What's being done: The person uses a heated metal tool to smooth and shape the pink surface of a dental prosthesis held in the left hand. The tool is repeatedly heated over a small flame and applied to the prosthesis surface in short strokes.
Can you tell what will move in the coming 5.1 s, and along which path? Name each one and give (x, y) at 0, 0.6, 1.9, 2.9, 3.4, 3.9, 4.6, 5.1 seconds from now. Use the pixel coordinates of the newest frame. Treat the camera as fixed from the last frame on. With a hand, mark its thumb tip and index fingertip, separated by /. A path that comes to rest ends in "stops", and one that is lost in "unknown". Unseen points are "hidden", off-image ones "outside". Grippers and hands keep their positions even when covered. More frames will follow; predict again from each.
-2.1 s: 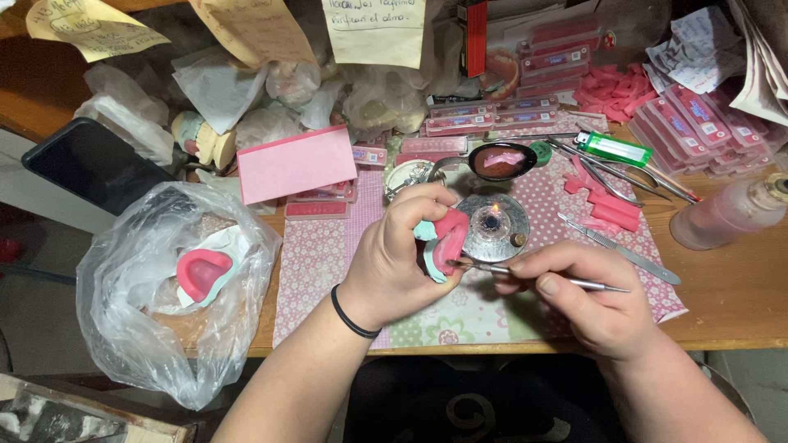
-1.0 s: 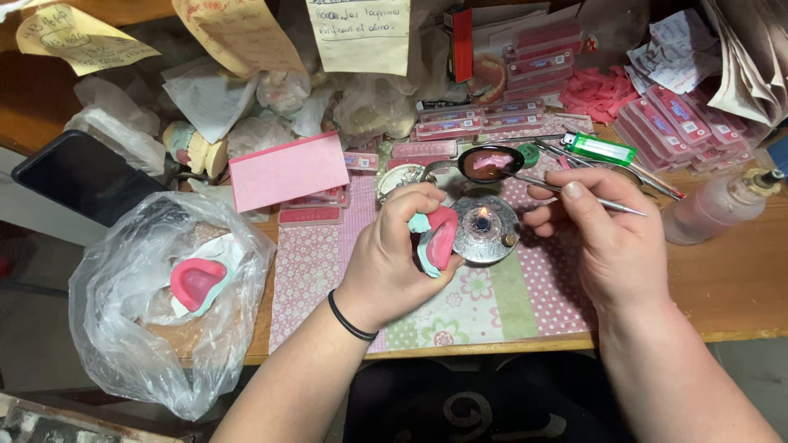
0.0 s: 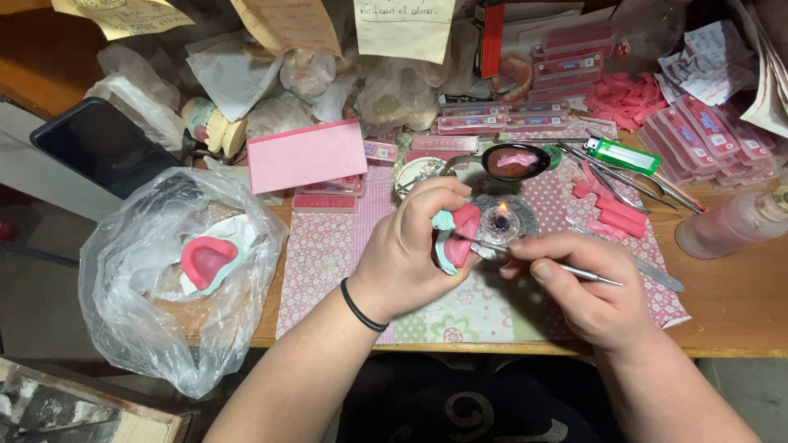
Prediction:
slim metal wax spatula: (538, 260) (543, 272) (551, 249) (554, 254) (542, 265) (551, 253) (541, 269) (639, 193)
right hand: (538, 265)/(516, 252) (545, 279)/(523, 269) (552, 258)/(534, 243) (556, 263)/(538, 245) (546, 273)/(524, 259) (550, 260)/(530, 245) (547, 276)/(524, 267) (628, 186)/(613, 175)

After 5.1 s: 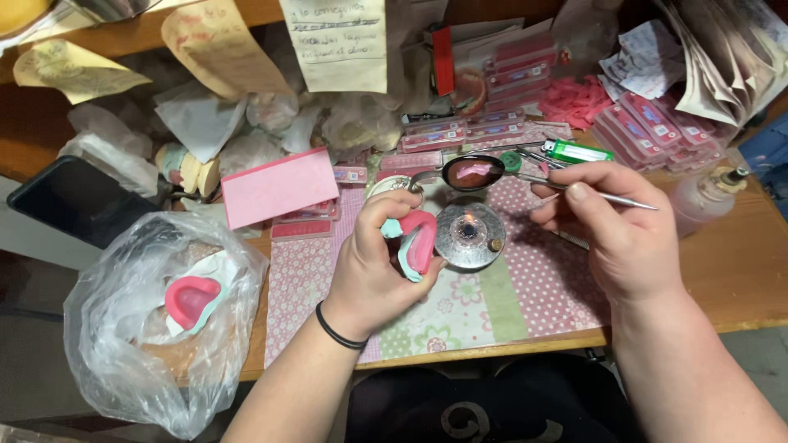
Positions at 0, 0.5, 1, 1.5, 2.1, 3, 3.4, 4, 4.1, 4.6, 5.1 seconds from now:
pink wax horseshoe denture on mint cast: (415, 242) (415, 243) (419, 243) (418, 246) (423, 249) (421, 252) (420, 251) (420, 252) (420, 252) (426, 255) (422, 242)
slim metal wax spatula: (581, 191) (587, 199) (536, 230) (538, 234) (520, 271) (502, 278) (511, 262) (509, 266) (512, 274) (520, 256) (575, 198)
left hand: (440, 259)/(403, 213) (439, 258)/(405, 214) (440, 258)/(410, 214) (442, 258)/(412, 214) (441, 263)/(417, 219) (435, 265)/(415, 221) (440, 264)/(414, 221) (440, 264)/(414, 221) (438, 264)/(414, 220) (444, 268)/(422, 220) (444, 273)/(417, 205)
right hand: (570, 186)/(557, 176) (578, 196)/(567, 189) (537, 221)/(519, 218) (544, 225)/(521, 223) (519, 276)/(498, 265) (507, 286)/(483, 275) (515, 270)/(494, 257) (512, 275)/(491, 260) (508, 279)/(487, 266) (517, 268)/(501, 254) (561, 197)/(549, 189)

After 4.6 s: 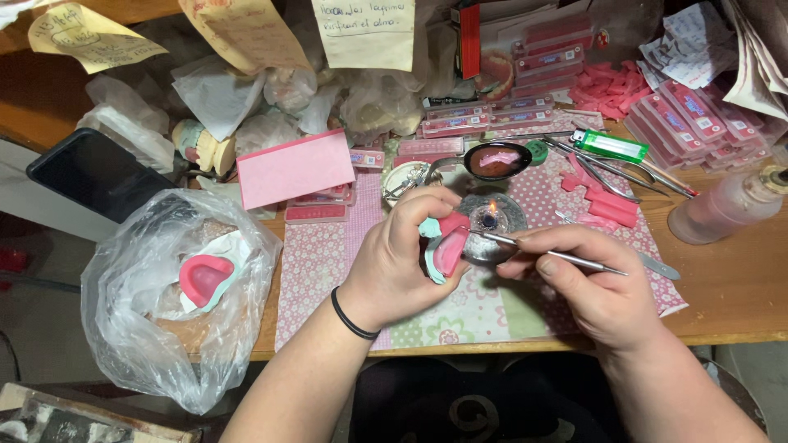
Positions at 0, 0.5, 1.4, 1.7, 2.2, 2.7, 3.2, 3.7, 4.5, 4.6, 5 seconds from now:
pink wax horseshoe denture on mint cast: (446, 245) (443, 232) (440, 246) (436, 245) (443, 257) (458, 274) (453, 262) (426, 241) (421, 239) (419, 238) (430, 233)
slim metal wax spatula: (545, 251) (611, 192) (519, 275) (518, 286) (539, 267) (552, 259) (549, 262) (564, 234) (568, 237) (568, 236) (608, 197)
left hand: (463, 260)/(444, 209) (464, 265)/(439, 192) (449, 295)/(418, 172) (439, 288)/(420, 209) (441, 294)/(431, 233) (446, 301)/(432, 237) (445, 302)/(435, 225) (435, 275)/(414, 206) (422, 266)/(408, 206) (419, 267)/(404, 205) (440, 270)/(414, 205)
right hand: (542, 263)/(525, 248) (595, 191)/(582, 181) (498, 307)/(495, 286) (497, 314)/(494, 298) (502, 300)/(515, 274) (519, 294)/(536, 277) (498, 295)/(529, 277) (555, 232)/(534, 212) (567, 229)/(546, 225) (568, 229)/(546, 225) (602, 185)/(579, 184)

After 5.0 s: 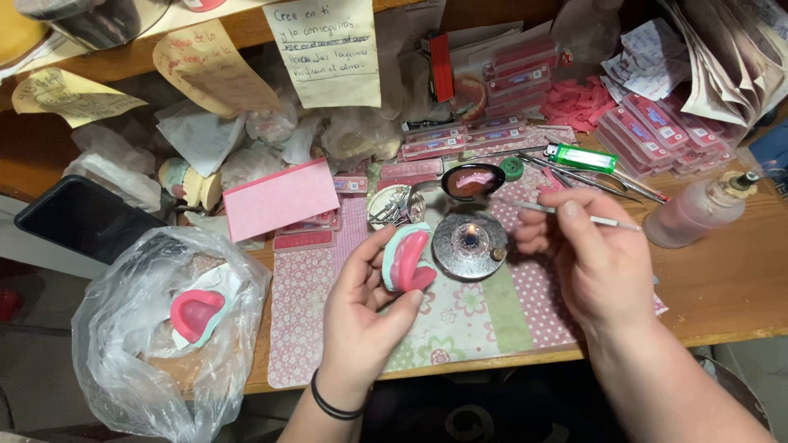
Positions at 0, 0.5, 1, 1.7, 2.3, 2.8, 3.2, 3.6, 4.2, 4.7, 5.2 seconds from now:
slim metal wax spatula: (573, 214) (554, 198) (503, 272) (541, 240) stops
left hand: (420, 294)/(391, 232) (428, 297)/(400, 237) stops
right hand: (565, 203)/(546, 202) (558, 187)/(541, 189) (505, 279)/(486, 269) (543, 229)/(522, 231) (538, 231)/(523, 235) stops

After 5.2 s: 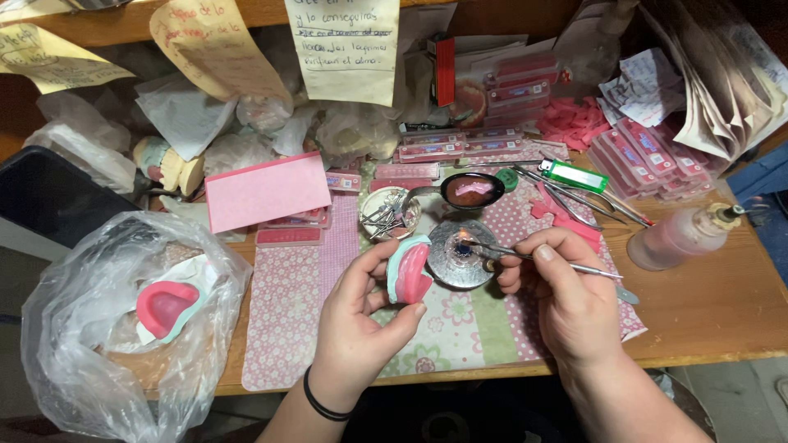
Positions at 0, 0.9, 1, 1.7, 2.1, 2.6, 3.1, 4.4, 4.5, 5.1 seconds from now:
pink wax horseshoe denture on mint cast: (409, 269) (416, 277) (416, 277) (417, 280) (417, 283) (417, 283) (414, 280) stops
slim metal wax spatula: (540, 258) (514, 296) (508, 295) (511, 291) (514, 288) (505, 299) (510, 300) (500, 314) (499, 315) (502, 320)
left hand: (420, 307)/(394, 246) (422, 314)/(403, 253) (422, 315)/(404, 255) (424, 319)/(406, 259) (424, 321)/(404, 260) (425, 320)/(405, 258) (424, 319)/(400, 254) stops
right hand: (539, 248)/(522, 250) (516, 305)/(490, 288) (510, 302)/(486, 286) (511, 298)/(489, 281) (515, 291)/(494, 279) (504, 305)/(483, 292) (512, 306)/(488, 290) (495, 317)/(472, 301) (491, 325)/(467, 308) (494, 329)/(469, 316)

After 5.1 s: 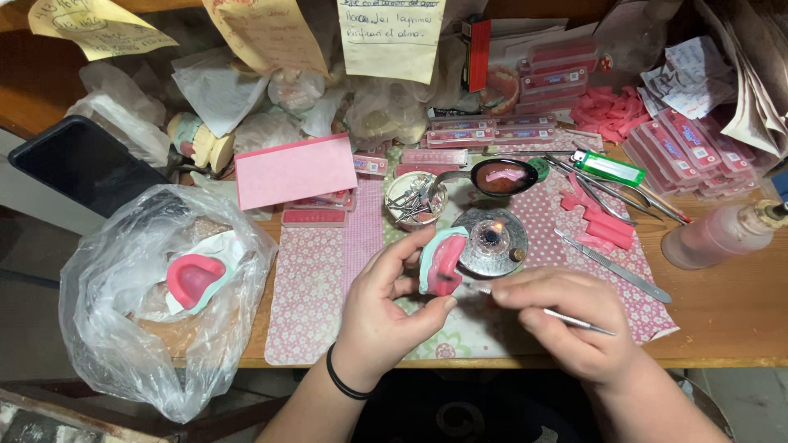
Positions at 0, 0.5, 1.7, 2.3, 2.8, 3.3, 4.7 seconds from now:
slim metal wax spatula: (536, 308) (536, 305) (538, 302) (525, 303) (589, 226) (584, 218) (520, 306)
right hand: (526, 316)/(500, 301) (529, 313)/(501, 299) (535, 311)/(508, 295) (523, 315)/(497, 296) (576, 218)/(569, 210) (583, 214)/(572, 205) (522, 318)/(502, 301)

